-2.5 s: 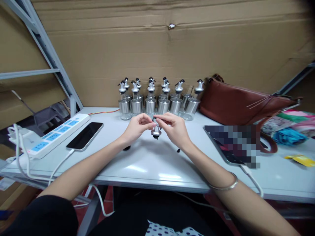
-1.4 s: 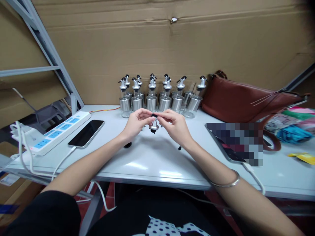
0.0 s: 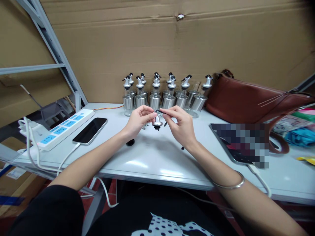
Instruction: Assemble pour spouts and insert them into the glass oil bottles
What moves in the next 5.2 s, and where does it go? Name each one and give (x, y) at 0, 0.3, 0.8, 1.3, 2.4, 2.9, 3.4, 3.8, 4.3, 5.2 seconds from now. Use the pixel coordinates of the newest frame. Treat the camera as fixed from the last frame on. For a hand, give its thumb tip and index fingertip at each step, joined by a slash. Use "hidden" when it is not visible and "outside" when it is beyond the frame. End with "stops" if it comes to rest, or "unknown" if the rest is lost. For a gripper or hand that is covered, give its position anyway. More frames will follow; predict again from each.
silver pour spout with black lever and stopper: (157, 122) (158, 122) (158, 123) (158, 123) (160, 121) (162, 121) (164, 121) (164, 121) (164, 122) (166, 122)
left hand: (160, 115)/(153, 113) (160, 115)/(153, 112) (160, 115)/(153, 112) (161, 115)/(152, 113) (160, 116)/(154, 116) (162, 117)/(156, 119) (162, 121)/(161, 118) stops
right hand: (165, 114)/(157, 110) (165, 114)/(158, 110) (162, 116)/(154, 113) (163, 116)/(156, 113) (153, 124)/(154, 114) (161, 117)/(161, 118) (161, 118)/(164, 121) (161, 118)/(166, 119) (161, 118)/(166, 120) (164, 112)/(171, 119)

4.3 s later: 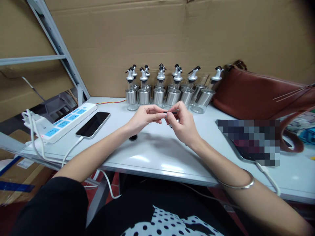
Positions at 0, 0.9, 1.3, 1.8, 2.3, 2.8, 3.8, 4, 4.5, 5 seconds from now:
silver pour spout with black lever and stopper: (169, 116) (171, 117) (173, 116) (172, 117) (174, 117) (175, 117) (172, 117) (172, 119) (172, 116) (171, 112)
left hand: (168, 116)/(167, 114) (169, 116)/(165, 114) (171, 115)/(167, 113) (170, 113)/(165, 118) (173, 112)/(166, 123) (172, 118)/(168, 113) (168, 118)/(165, 119) (169, 121)/(167, 118) (167, 116)/(167, 114) (163, 114)/(165, 111)
right hand: (166, 112)/(171, 114) (169, 106)/(176, 113) (175, 103)/(179, 114) (169, 106)/(172, 112) (178, 102)/(178, 116) (188, 96)/(173, 112) (178, 99)/(174, 113) (178, 100)/(175, 116) (177, 100)/(175, 111) (161, 110)/(167, 110)

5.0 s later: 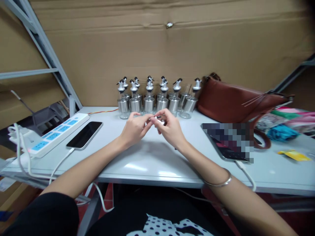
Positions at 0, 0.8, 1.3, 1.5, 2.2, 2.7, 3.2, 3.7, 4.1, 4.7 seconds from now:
silver pour spout with black lever and stopper: (159, 120) (172, 113) (180, 75) (182, 75) (206, 12) (171, 81) (181, 98) (185, 100) (185, 102) (177, 106)
glass oil bottle with steel sleeve: hidden hidden hidden (185, 90) (181, 48) (156, 117) (165, 129) (173, 135) (173, 136) (169, 136)
left hand: (153, 122)/(155, 119) (153, 125)/(157, 123) (153, 130)/(162, 131) (149, 127)/(157, 130) (152, 128)/(160, 121) (168, 142)/(161, 128) (168, 142)/(160, 131) (170, 150)/(164, 137) (171, 151)/(164, 137) (171, 148)/(164, 137)
right hand: (150, 118)/(156, 118) (157, 118)/(164, 122) (174, 78)/(179, 79) (175, 84)/(178, 84) (189, 30)/(189, 36) (153, 98)/(161, 104) (177, 77)/(165, 100) (178, 79)/(169, 99) (171, 86)/(173, 101) (160, 93)/(163, 107)

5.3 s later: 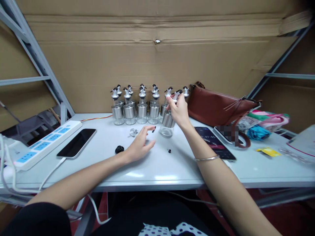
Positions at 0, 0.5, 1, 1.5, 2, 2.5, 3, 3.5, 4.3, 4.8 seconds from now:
silver pour spout with black lever and stopper: (175, 99) (169, 97) (167, 94) stops
glass oil bottle with steel sleeve: (168, 121) (164, 115) (165, 111) stops
silver pour spout body: (133, 133) (134, 133) (135, 133) (140, 123) (145, 125) (145, 126) stops
small black spout cap: (169, 151) (169, 151) (169, 151) (169, 151) (169, 151) (169, 151) (155, 134) (149, 124) stops
left hand: (154, 141)/(156, 129) (141, 127)/(144, 122) (134, 134)/(135, 132) (140, 123)/(139, 125) (143, 129)/(142, 132) stops
right hand: (166, 96)/(168, 96) (166, 107)/(173, 99) (170, 111)/(170, 105) (154, 115)/(152, 109) (146, 122)/(149, 126) (170, 155)/(166, 146) (154, 138)/(156, 138) (148, 124)/(149, 123) (149, 126)/(149, 118) (148, 126)/(151, 123)

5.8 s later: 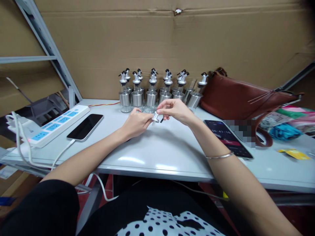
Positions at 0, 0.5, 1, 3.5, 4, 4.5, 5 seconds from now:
silver pour spout body: (156, 118) (156, 118) (154, 117) (153, 115) (149, 108) (147, 105) (145, 105)
small black spout cap: (157, 112) (160, 112) (156, 111) (160, 106) (154, 99) (148, 99) (145, 99)
black rubber stopper: (128, 140) (128, 140) (128, 140) hidden hidden (152, 101) (160, 97)
left hand: (150, 119)/(150, 124) (150, 118)/(151, 123) (149, 125)/(142, 127) (155, 122)/(150, 131) (152, 115)/(148, 127) (152, 111)/(147, 125) (151, 111)/(148, 126)
right hand: (154, 113)/(158, 111) (160, 108)/(156, 114) (153, 104)/(153, 114) unknown

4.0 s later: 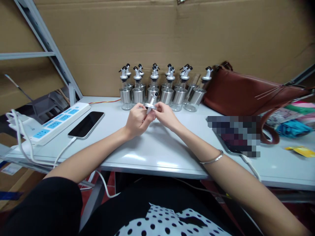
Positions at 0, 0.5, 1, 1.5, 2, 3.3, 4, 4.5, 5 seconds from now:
silver pour spout body: (151, 104) (148, 101) (146, 102) (148, 116) (154, 116) (148, 104) (144, 103) (145, 107) (147, 111)
small black spout cap: (156, 94) (149, 95) (146, 96) (142, 117) hidden hidden hidden hidden hidden
black rubber stopper: hidden (154, 97) (162, 93) (147, 105) (150, 101) (157, 104) (149, 104) (149, 108) (151, 112)
left hand: (154, 112)/(150, 124) (154, 107)/(149, 123) (153, 108)/(150, 123) (157, 127)/(157, 128) (158, 123)/(153, 129) (144, 100)/(144, 107) (143, 97)/(141, 108) (142, 101)/(140, 110) (147, 107)/(144, 114)
right hand: (150, 111)/(154, 111) (157, 94)/(158, 101) (166, 90)/(164, 98) (149, 105)/(151, 107) (153, 99)/(154, 105) (157, 97)/(159, 108) (150, 107)/(150, 103) (150, 105)/(149, 109) (150, 110)/(152, 115)

